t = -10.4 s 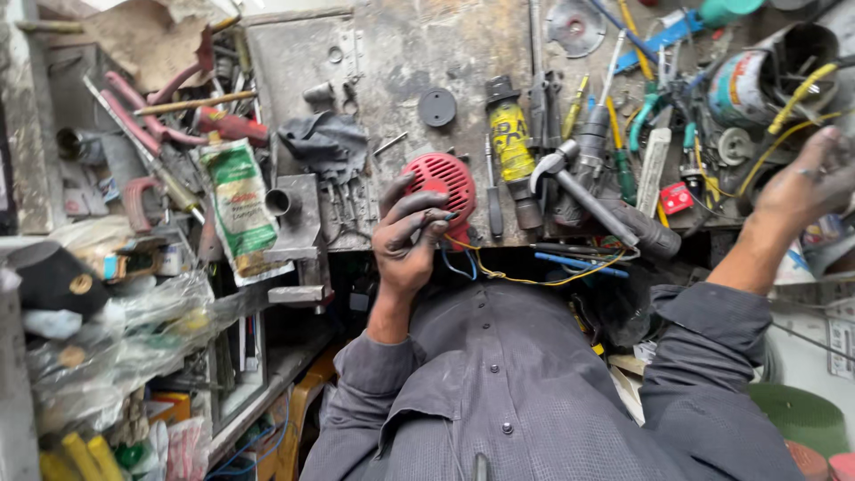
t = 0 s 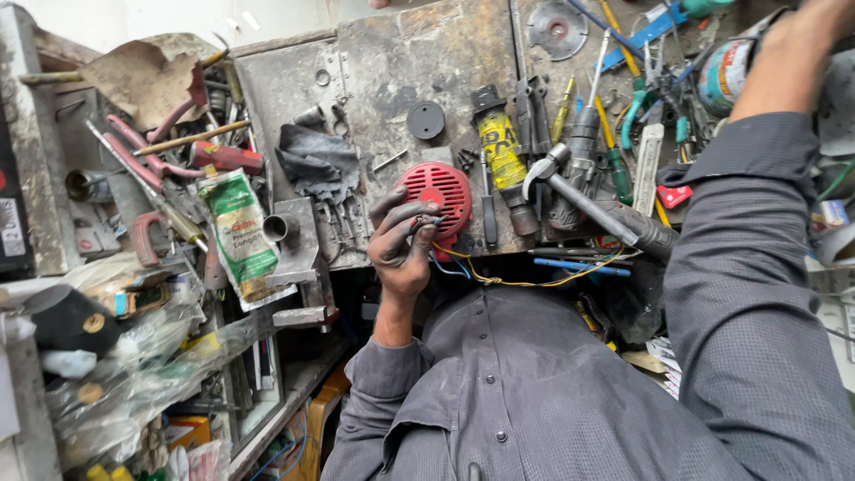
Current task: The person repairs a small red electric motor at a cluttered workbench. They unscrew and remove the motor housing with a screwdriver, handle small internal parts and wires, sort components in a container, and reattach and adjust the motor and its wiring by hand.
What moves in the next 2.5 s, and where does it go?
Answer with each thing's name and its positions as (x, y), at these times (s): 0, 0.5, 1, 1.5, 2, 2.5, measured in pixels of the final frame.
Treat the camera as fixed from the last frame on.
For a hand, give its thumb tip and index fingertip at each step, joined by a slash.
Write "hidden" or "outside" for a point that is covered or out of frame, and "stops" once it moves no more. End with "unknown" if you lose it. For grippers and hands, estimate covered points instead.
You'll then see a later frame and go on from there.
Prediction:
red electric motor: (434, 199) (440, 195) (438, 196) (442, 192) (446, 190) (477, 204)
left hand: (435, 222)/(437, 219) (439, 218)/(441, 213) (436, 217)/(440, 213) (439, 217)/(441, 212) (399, 243)/(403, 235) (401, 285)/(407, 278)

